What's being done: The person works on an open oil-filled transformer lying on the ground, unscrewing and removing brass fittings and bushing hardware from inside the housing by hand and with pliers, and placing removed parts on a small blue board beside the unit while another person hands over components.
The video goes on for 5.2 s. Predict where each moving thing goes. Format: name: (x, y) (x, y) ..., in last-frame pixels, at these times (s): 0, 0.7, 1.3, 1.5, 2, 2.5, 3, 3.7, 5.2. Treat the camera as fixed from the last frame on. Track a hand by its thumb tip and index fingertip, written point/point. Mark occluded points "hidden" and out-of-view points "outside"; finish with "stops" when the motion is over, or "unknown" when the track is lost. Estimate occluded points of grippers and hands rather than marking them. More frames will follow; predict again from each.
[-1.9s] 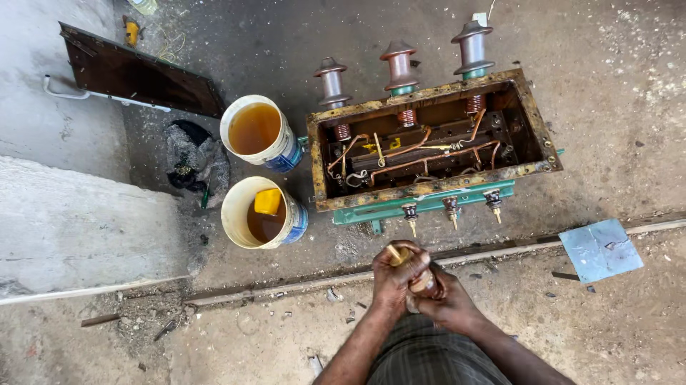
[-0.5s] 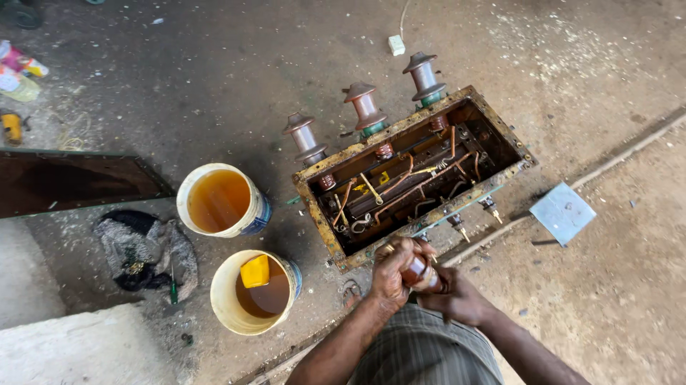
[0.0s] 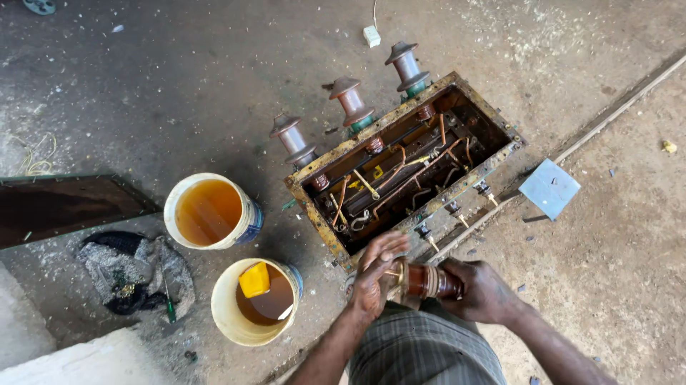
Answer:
brown porcelain bushing with brass stud: (442, 283) (497, 274) (501, 283) (492, 291) (477, 296) (481, 295) (556, 295) (607, 252) (515, 268)
brown porcelain sleeve with gasket: (416, 280) (468, 276) (472, 279) (461, 285) (449, 282) (454, 281) (523, 299) (580, 263) (501, 253)
brass nut and washers: (399, 278) (448, 274) (449, 280) (437, 284) (440, 270) (448, 269) hidden hidden (563, 240)
left hand: (391, 255)/(398, 234) (464, 298)/(458, 259) (455, 304)/(455, 268) (443, 305)/(444, 263) (419, 263)/(432, 223) (434, 240)/(441, 218) (530, 293)/(534, 271) (601, 285)/(575, 237) (580, 275)/(549, 195)
right hand: (444, 299)/(442, 281) (503, 290)/(491, 258) (503, 306)/(492, 266) (498, 313)/(489, 270) (472, 317)/(467, 285) (478, 311)/(479, 287) (571, 323)/(570, 274) (633, 247)/(574, 238) (521, 291)/(495, 248)

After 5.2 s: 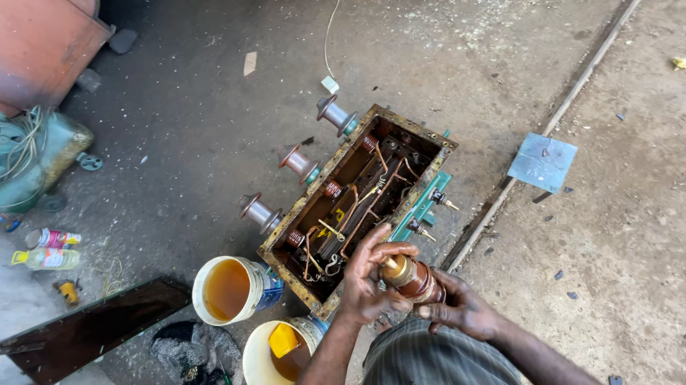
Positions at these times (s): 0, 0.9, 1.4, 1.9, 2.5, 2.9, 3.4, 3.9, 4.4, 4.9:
brown porcelain bushing with brass stud: (424, 287) (422, 295) (427, 255) (436, 273) (479, 275) (481, 301) (481, 301) (487, 286) (469, 271) (453, 266)
brown porcelain sleeve with gasket: (408, 276) (406, 285) (410, 245) (415, 263) (457, 261) (453, 290) (452, 298) (459, 284) (442, 272) (423, 275)
brass nut and washers: (396, 267) (393, 276) (399, 237) (398, 254) (441, 246) (429, 279) (423, 293) (430, 278) (408, 271) hidden
left hand: (400, 299)/(388, 226) (402, 270)/(396, 234) (355, 253)/(359, 228) (383, 237)/(384, 198) (419, 267)/(408, 226) (419, 261)/(436, 267) (425, 258)/(437, 272) (435, 268)/(442, 265) (395, 250)/(422, 258) (406, 261)/(416, 258)
right hand: (423, 311)/(412, 270) (425, 318)/(406, 288) (420, 278)/(417, 251) (431, 294)/(425, 266) (470, 298)/(471, 270) (482, 321)/(477, 288) (492, 320)/(479, 284) (494, 305)/(489, 272) (484, 283)/(476, 262) (467, 278)/(456, 252)

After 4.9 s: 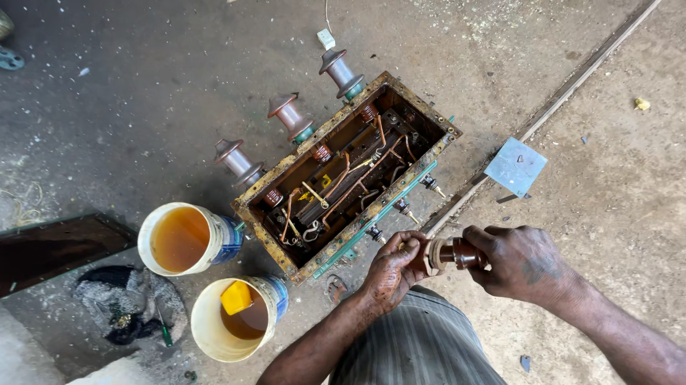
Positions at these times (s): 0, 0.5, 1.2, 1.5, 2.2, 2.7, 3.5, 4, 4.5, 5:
brown porcelain bushing with brass stud: (463, 253) (448, 272) (442, 293) (442, 289) (464, 300) (454, 306) (449, 307) (443, 301) (409, 316) (406, 350)
brown porcelain sleeve with gasket: (429, 258) (423, 265) (445, 282) (444, 282) (465, 292) (455, 298) (447, 300) (444, 294) (401, 308) (393, 336)
brass nut and washers: hidden hidden (382, 258) (413, 278) (431, 302) (426, 306) (416, 310) (416, 308) (357, 280) (374, 308)
left hand: (414, 242)/(421, 240) (410, 256)/(420, 253) (384, 251)/(404, 233) (417, 273)/(416, 244) (437, 318)/(437, 294) (431, 315)/(430, 300) (420, 322)/(418, 303) (422, 316)/(419, 305) (350, 291)/(357, 277) (377, 307)/(379, 309)
right hand: (475, 267)/(468, 240) (442, 289)/(439, 252) (442, 308)/(429, 271) (421, 302)/(436, 270) (442, 315)/(452, 283) (433, 319)/(445, 286) (429, 322)/(436, 284) (429, 322)/(428, 286) (390, 333)/(397, 304) (388, 363)/(400, 331)

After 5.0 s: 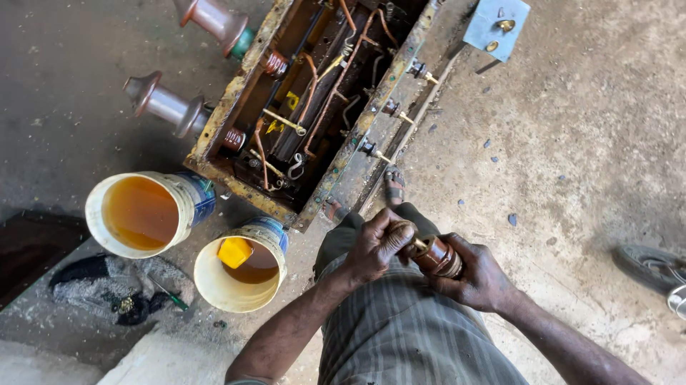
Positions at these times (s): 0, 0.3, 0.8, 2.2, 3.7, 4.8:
brown porcelain bushing with brass stud: (446, 263) (437, 267) (431, 259) (380, 220) (349, 191) hidden
brown porcelain sleeve with gasket: (429, 253) (421, 258) (403, 253) (346, 250) (319, 242) (306, 245)
left hand: (408, 232)/(408, 232) (402, 233)/(416, 230) (400, 238)/(409, 229) (350, 257)/(355, 238) (314, 242)/(316, 227) (298, 243)/(304, 230)
right hand: (431, 282)/(433, 246) (427, 287)/(430, 251) (427, 279)/(424, 241) (370, 222)/(376, 213) (344, 201)/(342, 193) (333, 174)/(329, 180)

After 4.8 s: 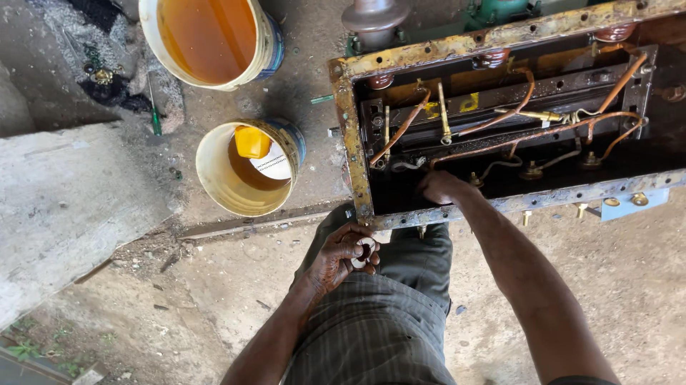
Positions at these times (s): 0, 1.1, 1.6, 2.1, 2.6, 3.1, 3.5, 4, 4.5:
brown porcelain sleeve with gasket: (362, 252) (421, 243) (434, 183) (427, 184) hidden hidden hidden hidden hidden
brass nut and washers: hidden hidden hidden hidden (414, 188) (413, 182) (411, 182) (407, 187) (392, 182)
left hand: (359, 248)/(368, 234) (416, 237)/(424, 228) (374, 220)/(385, 209) (385, 212)/(388, 201) (420, 187)/(424, 183) (428, 168)/(426, 165) (428, 177)/(425, 172) (411, 184)/(408, 175) (391, 186)/(393, 177)
right hand: (422, 193)/(409, 189) (415, 253)/(412, 236) (419, 181)/(431, 188) (426, 190)/(430, 191) (420, 191)/(426, 195) (424, 195)/(420, 200) (433, 186)/(431, 186) (417, 226)/(429, 212) (410, 236)/(417, 232)

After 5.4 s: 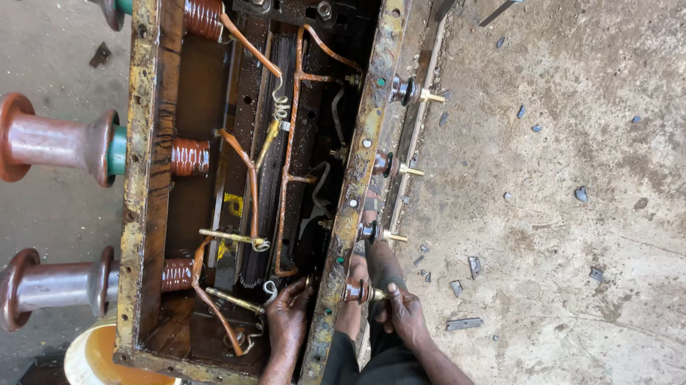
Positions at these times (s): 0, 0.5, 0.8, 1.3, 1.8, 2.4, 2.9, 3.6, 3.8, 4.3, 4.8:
brass nut and washers: (309, 282) (309, 282) (311, 281) (316, 274) (318, 270) (323, 269) hidden hidden hidden hidden hidden
left hand: (309, 291)/(307, 282) (310, 286)/(307, 282) (315, 282)/(310, 279) (321, 277)/(312, 263) (317, 272)/(313, 264) (322, 269)/(316, 262) (326, 271)/(321, 263) (327, 272)/(322, 262) (328, 273)/(322, 263) (318, 279)/(314, 265) (334, 238)/(334, 228)
right hand: (385, 282)/(377, 298) (391, 283)/(383, 294) (395, 282)/(384, 306) (386, 284)/(386, 279) (388, 278)/(383, 286) (385, 279)/(377, 287) (394, 271)/(381, 298) (390, 274)/(378, 298) (393, 276)/(388, 295) (382, 265)/(375, 291) (417, 235)/(401, 266)

